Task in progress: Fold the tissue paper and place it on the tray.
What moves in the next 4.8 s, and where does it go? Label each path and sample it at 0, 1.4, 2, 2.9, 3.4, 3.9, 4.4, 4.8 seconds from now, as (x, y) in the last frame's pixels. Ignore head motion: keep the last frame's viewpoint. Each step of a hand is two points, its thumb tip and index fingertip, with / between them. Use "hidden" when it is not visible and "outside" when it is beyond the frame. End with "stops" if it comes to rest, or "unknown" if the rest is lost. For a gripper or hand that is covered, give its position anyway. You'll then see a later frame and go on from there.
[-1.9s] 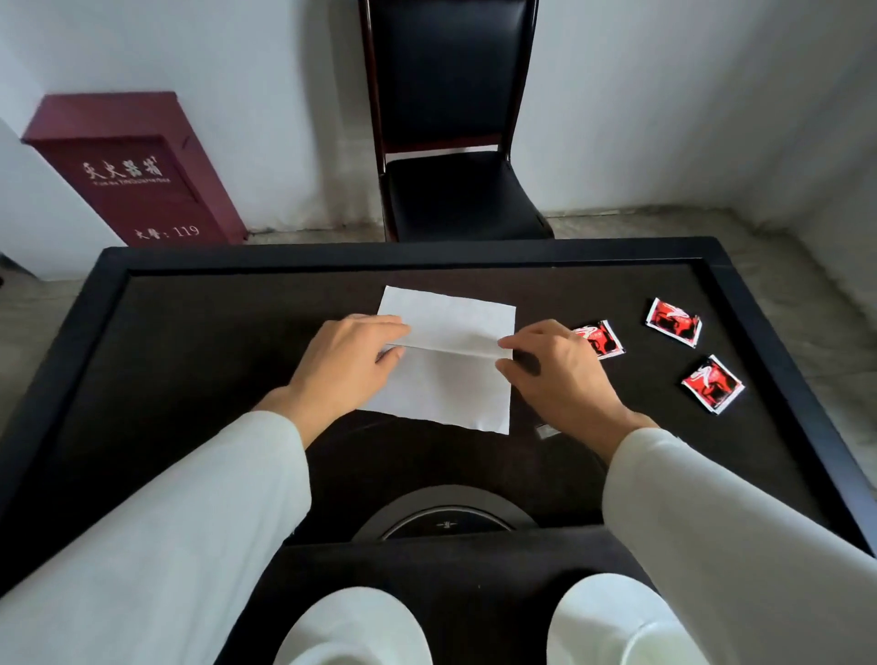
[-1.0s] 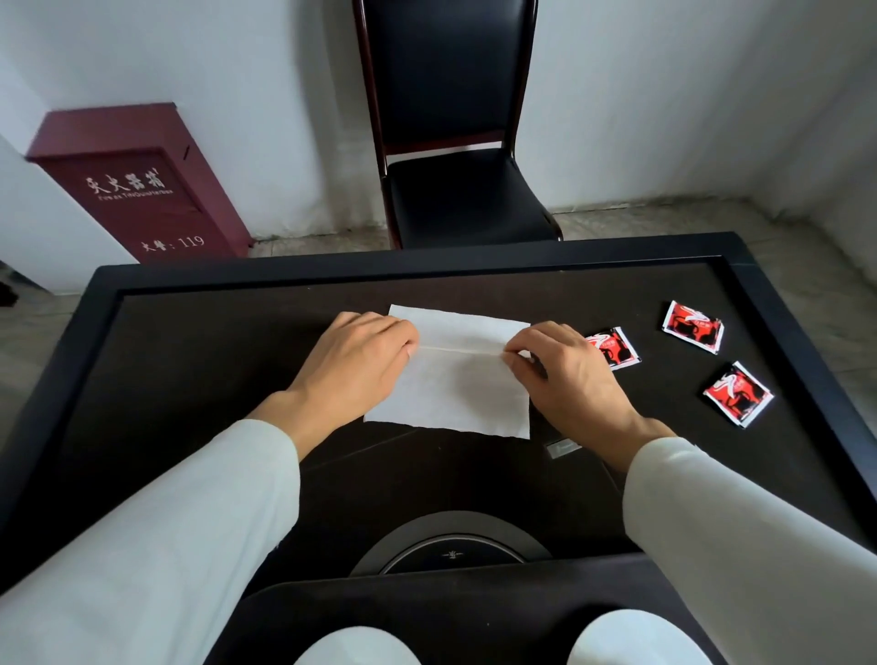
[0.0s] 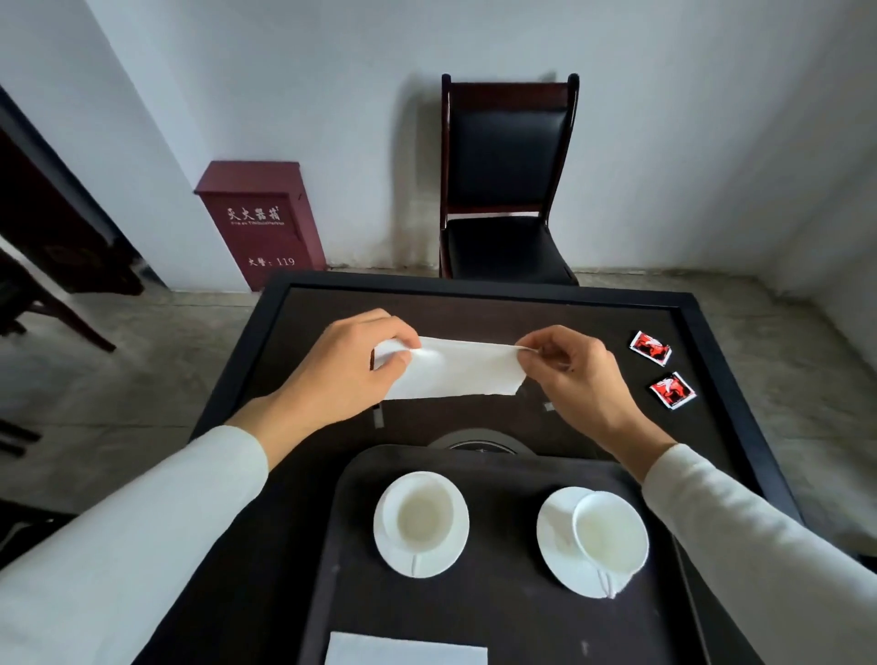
white tissue paper: (455, 367) outside outside outside outside outside outside outside
left hand: (402, 354)/(417, 348) outside outside outside outside outside outside (331, 619)/(328, 574)
right hand: (521, 353)/(517, 350) outside outside outside outside outside/(487, 663) outside/(521, 660) (539, 622)/(550, 587)

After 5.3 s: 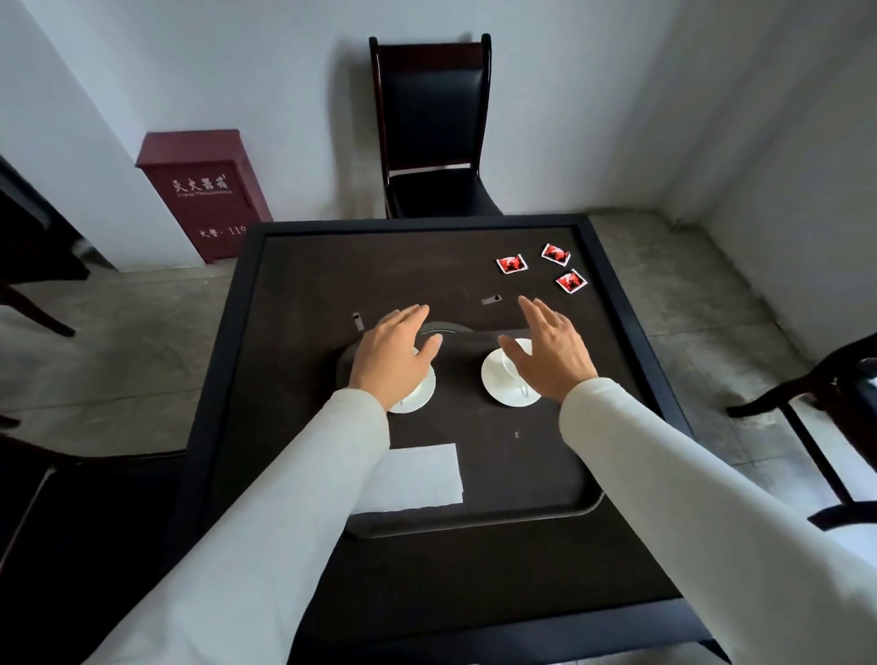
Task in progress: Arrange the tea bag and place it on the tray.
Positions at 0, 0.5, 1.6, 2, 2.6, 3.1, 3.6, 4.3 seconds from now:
red tea bag packet: (571, 281) (571, 281) (572, 278) (556, 272) (504, 269) (498, 269) (509, 260) hidden
left hand: (434, 334)/(423, 304) (523, 290)/(509, 266) (553, 276)/(543, 262) (552, 271)/(544, 265) (501, 271)/(503, 264) (495, 270)/(497, 262) (504, 260)/(512, 255) (518, 265)/(519, 259)
right hand: (503, 335)/(524, 297) (565, 301)/(579, 272) (570, 289)/(577, 274) (552, 281)/(552, 269) (521, 254)/(530, 260) (508, 262)/(526, 256) (524, 268)/(525, 260) (552, 254)/(566, 257)

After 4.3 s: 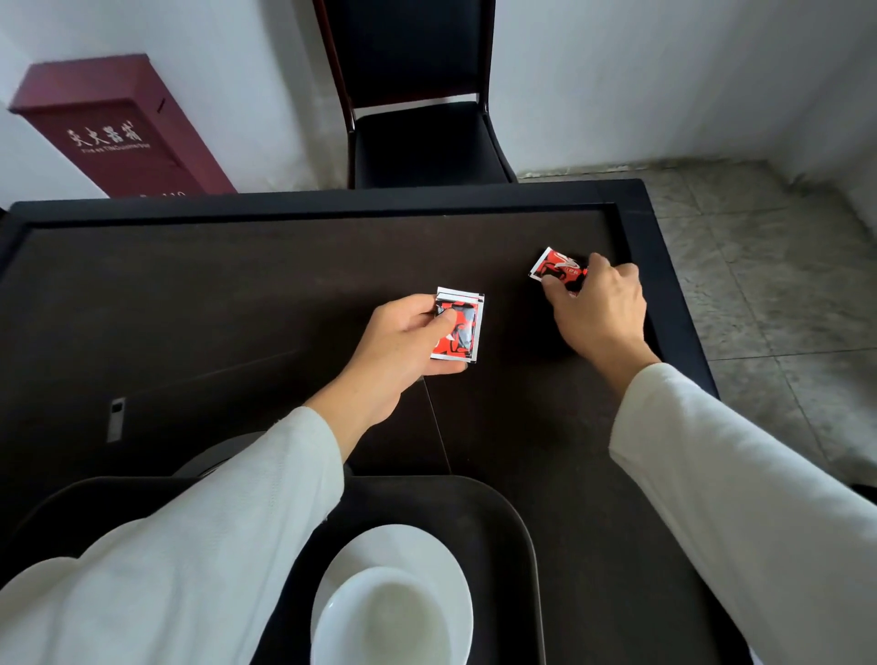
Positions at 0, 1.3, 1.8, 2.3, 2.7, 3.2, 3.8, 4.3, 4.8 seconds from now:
red tea bag packet: (559, 269) (449, 374) (358, 629) hidden hidden hidden outside outside outside
left hand: (456, 314)/(460, 297) (415, 342)/(449, 331) (328, 570)/(380, 566) unknown
right hand: (548, 278)/(583, 281) (448, 346)/(453, 326) outside/(323, 559) unknown

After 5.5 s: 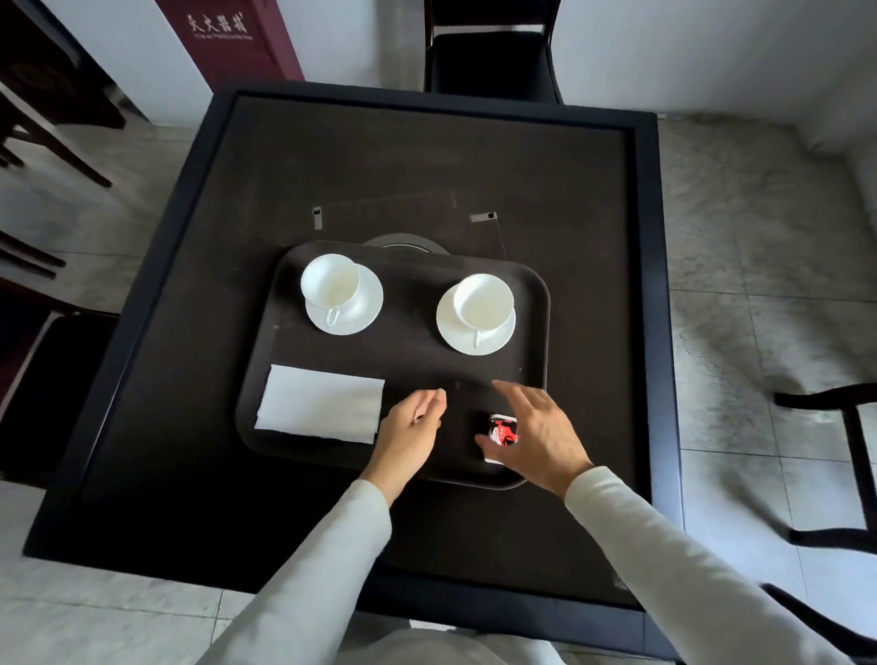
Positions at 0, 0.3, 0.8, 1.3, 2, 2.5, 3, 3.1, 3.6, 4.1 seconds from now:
left hand: (443, 390)/(451, 395) (327, 336)/(341, 335) (321, 304)/(343, 312) (303, 304)/(329, 306) (297, 281)/(318, 277) (308, 273)/(315, 264) (308, 277)/(315, 265) (302, 279)/(314, 264) (287, 266)/(295, 253) (462, 235)/(480, 240)
right hand: (480, 439)/(495, 382) (426, 362)/(438, 339) (325, 226)/(324, 225) (332, 237)/(324, 252) (358, 284)/(358, 271) (345, 315)/(353, 286) (346, 319)/(352, 294) (347, 319)/(349, 290) (340, 320)/(351, 294) (462, 343)/(467, 326)

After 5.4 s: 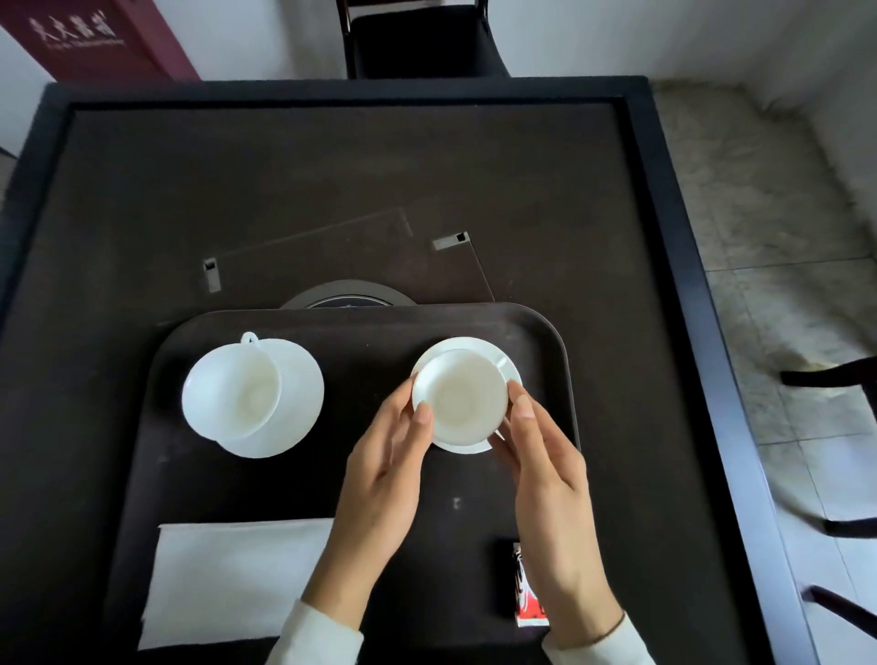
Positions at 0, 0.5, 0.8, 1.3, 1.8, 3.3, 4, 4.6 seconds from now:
left hand: (427, 406)/(432, 372) (431, 427)/(429, 395) (433, 430)/(431, 397) (420, 442)/(416, 399) (268, 549)/(277, 525) (196, 542)/(201, 524) (259, 625)/(234, 534) (266, 621)/(233, 528)
right hand: (517, 403)/(494, 372) (520, 377)/(490, 351) (519, 374)/(486, 348) (532, 401)/(518, 366) (431, 530)/(425, 513) (346, 517)/(351, 496) (243, 621)/(301, 522) (313, 584)/(356, 494)

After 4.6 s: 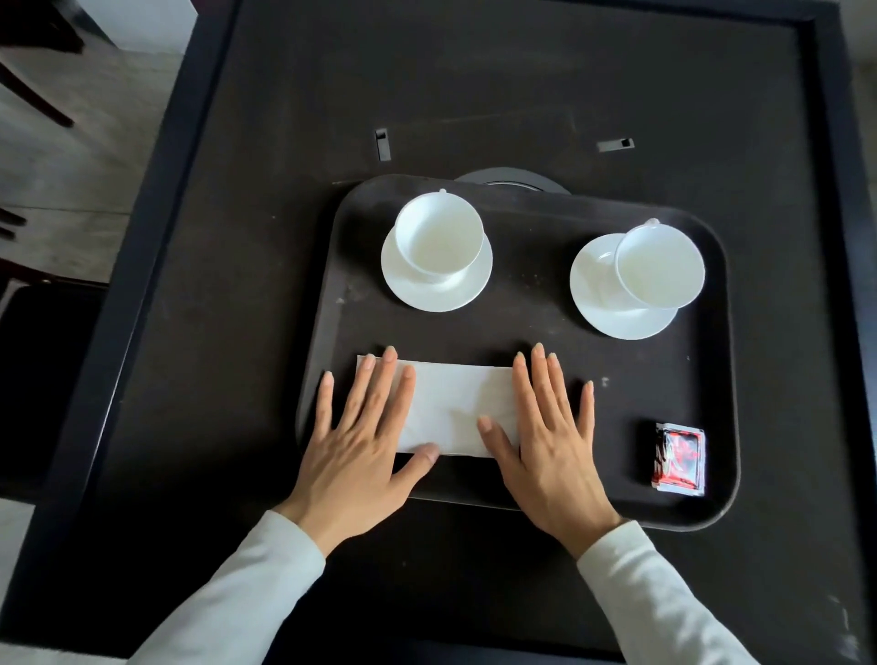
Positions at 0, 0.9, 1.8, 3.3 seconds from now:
left hand: (429, 448)/(402, 368) (427, 451)/(411, 377) (664, 447)/(670, 459) (705, 444)/(686, 432)
right hand: (488, 417)/(521, 354) (465, 447)/(511, 382) (683, 502)/(692, 446) (681, 500)/(681, 436)

